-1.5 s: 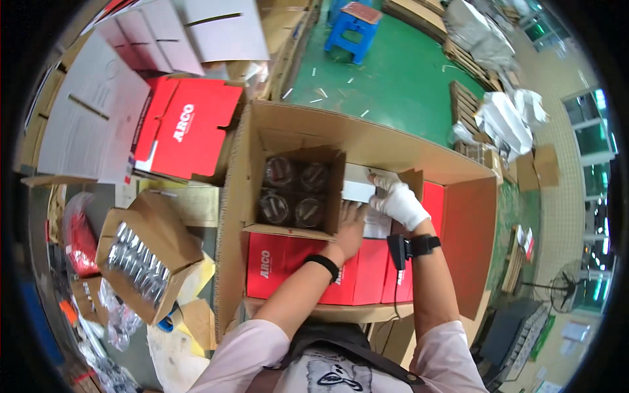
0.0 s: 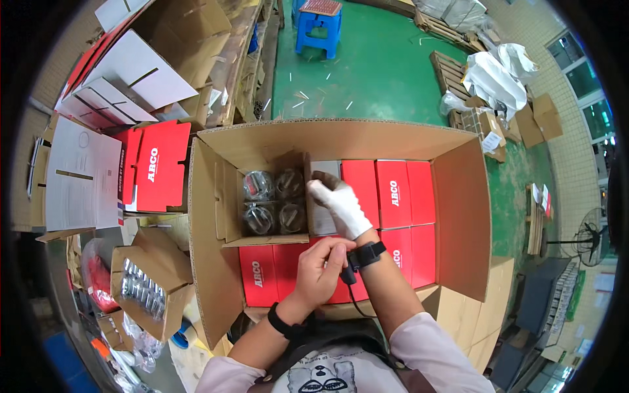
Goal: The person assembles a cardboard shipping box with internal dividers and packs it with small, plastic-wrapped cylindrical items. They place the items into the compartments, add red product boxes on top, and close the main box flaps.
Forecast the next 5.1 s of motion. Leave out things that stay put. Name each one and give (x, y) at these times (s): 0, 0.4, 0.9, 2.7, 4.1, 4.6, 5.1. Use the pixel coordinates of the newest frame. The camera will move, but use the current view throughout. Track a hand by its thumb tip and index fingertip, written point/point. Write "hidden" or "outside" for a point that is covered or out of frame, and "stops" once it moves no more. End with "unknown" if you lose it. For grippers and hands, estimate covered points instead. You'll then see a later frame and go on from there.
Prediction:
red ARCO product box: (273, 200) (273, 200) (273, 200) (305, 199) (272, 200) (271, 201) (270, 195)
left hand: (339, 247)/(348, 245) (342, 229)/(343, 215) (334, 190)/(314, 171) (293, 194)/(285, 190) (269, 208)/(266, 203) (235, 208)/(228, 195) (261, 194)/(240, 172)
right hand: (310, 181)/(315, 176) (294, 189)/(303, 179) (344, 193)/(337, 186) (274, 166)/(277, 153) (277, 193)/(298, 166) (274, 203)/(282, 178) (262, 193)/(255, 192)

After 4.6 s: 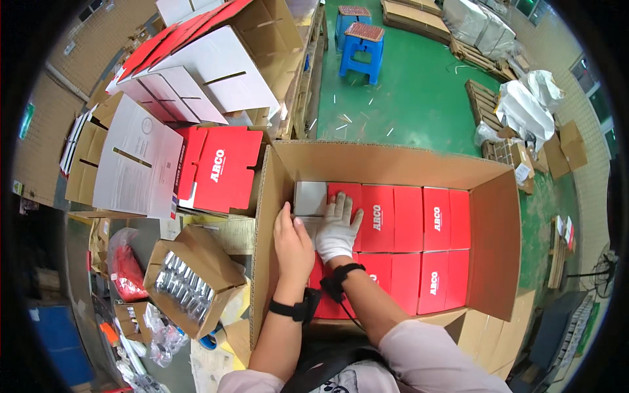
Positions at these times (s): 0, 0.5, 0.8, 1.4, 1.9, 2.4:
large brown cardboard shipping box: (383, 246) (383, 246) (383, 246) (375, 238) (411, 272) (391, 247)
left hand: (295, 218)/(288, 206) (314, 209)/(296, 186) (331, 217)/(319, 193) (339, 286)/(327, 261) (232, 293)/(235, 264) (330, 326)/(329, 290)
right hand: (325, 219)/(335, 196) (317, 208)/(309, 206) (396, 273)/(391, 265) (429, 336)/(420, 329) (476, 320)/(524, 312) (469, 344)/(448, 303)

